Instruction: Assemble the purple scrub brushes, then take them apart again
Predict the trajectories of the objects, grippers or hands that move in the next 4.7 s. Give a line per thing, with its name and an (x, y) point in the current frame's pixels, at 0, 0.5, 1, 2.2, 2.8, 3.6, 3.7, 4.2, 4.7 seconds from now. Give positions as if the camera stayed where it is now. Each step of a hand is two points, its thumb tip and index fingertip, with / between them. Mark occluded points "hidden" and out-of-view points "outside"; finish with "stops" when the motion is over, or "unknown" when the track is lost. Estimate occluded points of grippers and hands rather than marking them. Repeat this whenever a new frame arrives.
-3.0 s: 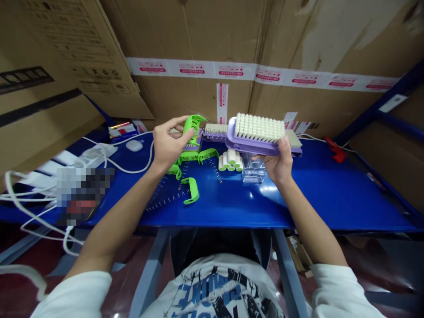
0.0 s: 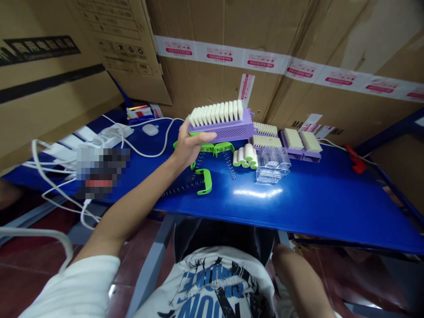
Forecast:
purple scrub brush: (221, 124) (221, 122) (223, 124) (235, 178) (234, 174) (236, 179) (237, 179) (233, 178) (233, 175)
white lint roller: hidden hidden hidden (247, 151) (254, 137) (235, 155) (235, 155) (236, 154) (239, 154)
left hand: (215, 135)/(210, 105) (215, 135)/(213, 117) (216, 139)/(214, 113) (232, 175)/(242, 162) (232, 170)/(237, 149) (234, 172)/(234, 150) (235, 172)/(232, 150) (234, 161)/(237, 144) (236, 154)/(244, 147)

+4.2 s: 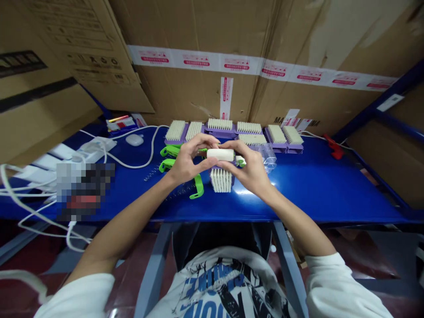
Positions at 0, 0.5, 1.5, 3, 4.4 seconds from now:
purple scrub brush: (221, 178) (224, 175) (221, 175) (225, 179) (209, 133)
clear plastic cover: hidden hidden (253, 180) (226, 158) hidden
left hand: (220, 161)/(221, 145) (221, 155)/(228, 147) (223, 170)/(221, 157) (225, 180)/(227, 148) (182, 142)/(167, 125)
right hand: (213, 161)/(220, 150) (217, 163)/(234, 155) (259, 184)/(252, 174) (232, 168)/(217, 152) (223, 140)/(226, 129)

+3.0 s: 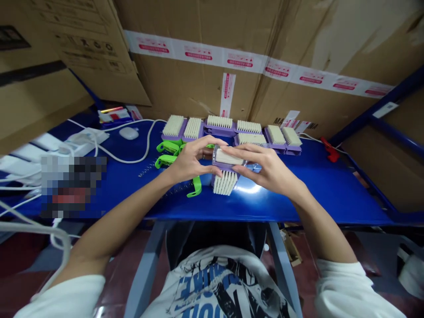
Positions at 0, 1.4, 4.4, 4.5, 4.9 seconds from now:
purple scrub brush: (225, 178) (209, 131) (216, 136) stops
purple scrub brush: (220, 125) (220, 125) (191, 112) (192, 112) (195, 116)
left hand: (225, 179)/(228, 147) (180, 139)/(165, 120) (184, 127)/(173, 110) (183, 126)/(173, 109) (180, 126)/(178, 113)
right hand: (232, 168)/(218, 150) (222, 139)/(226, 127) unknown

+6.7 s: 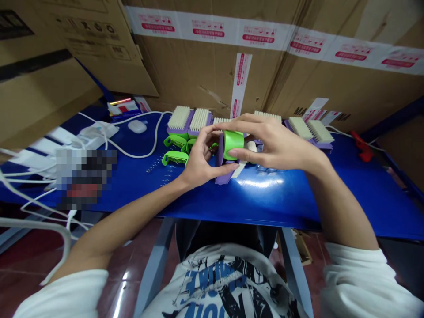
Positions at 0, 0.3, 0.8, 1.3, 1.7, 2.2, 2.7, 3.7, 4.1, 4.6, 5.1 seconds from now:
purple scrub brush: (227, 163) (227, 165) (225, 162) (224, 161) (217, 152) (226, 115) (237, 135) (220, 160) (222, 164) (222, 173) (224, 178)
green clip with spring: (233, 144) (234, 147) (235, 149) (233, 149) (201, 125) (207, 141) (228, 168) (225, 184) (226, 187) hidden hidden
white lint roller: hidden hidden hidden hidden hidden hidden hidden (254, 122) (246, 125) (236, 141) (226, 151)
left hand: (237, 170)/(224, 128) (238, 171)/(226, 131) (237, 173)/(225, 132) (232, 182)/(221, 127) (209, 138)/(208, 113) (212, 139)/(210, 115) (221, 175)/(224, 119) (233, 172)/(227, 149) (220, 171)/(229, 140) (214, 163)/(217, 141) (216, 169)/(219, 146)
right hand: (230, 154)/(214, 128) (230, 156)/(213, 131) (231, 160)/(212, 129) (230, 164)/(209, 135) (240, 133)/(224, 106) (248, 119)/(258, 73) (246, 138)/(246, 94) (250, 133)/(240, 113) (239, 136)/(239, 119) (231, 149)/(230, 141) (225, 155)/(221, 151)

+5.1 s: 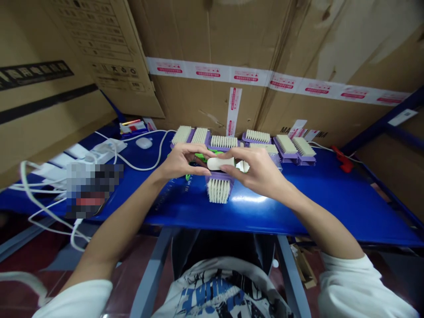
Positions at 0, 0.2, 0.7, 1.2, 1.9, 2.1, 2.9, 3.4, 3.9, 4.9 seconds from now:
clear plastic cover: hidden hidden hidden hidden hidden hidden (287, 157) (219, 163) (224, 167) (227, 167)
left hand: (212, 178)/(215, 159) (214, 176)/(216, 160) (217, 175)/(222, 158) (217, 175)/(221, 159) (232, 169)/(239, 164) (231, 168)/(237, 164) (219, 181)/(224, 146) (217, 184)/(221, 152) (219, 185)/(217, 160) (220, 182)/(222, 166)
right hand: (220, 166)/(217, 163) (218, 164)/(216, 159) (223, 161)/(220, 159) (218, 161)/(219, 160) (223, 173)/(236, 160) (224, 174)/(236, 162) (284, 160)/(283, 149) (234, 173)/(218, 162) (234, 172)/(217, 160) (231, 189)/(224, 161)

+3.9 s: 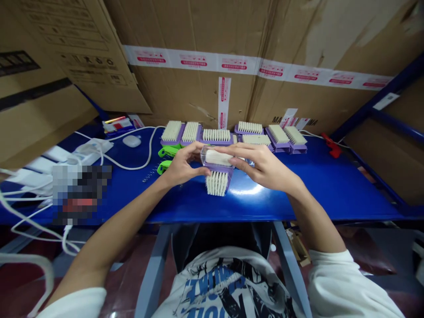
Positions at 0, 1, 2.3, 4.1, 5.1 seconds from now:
purple scrub brush: (218, 179) (214, 171) (224, 171) (215, 125) (217, 124)
left hand: (213, 176)/(210, 152) (214, 173)/(215, 158) (210, 167)/(213, 136) (186, 142)/(178, 127) (185, 143)/(181, 131)
right hand: (227, 162)/(209, 151) (226, 180)/(216, 151) (219, 183)/(225, 155) (219, 127)/(225, 119) unknown

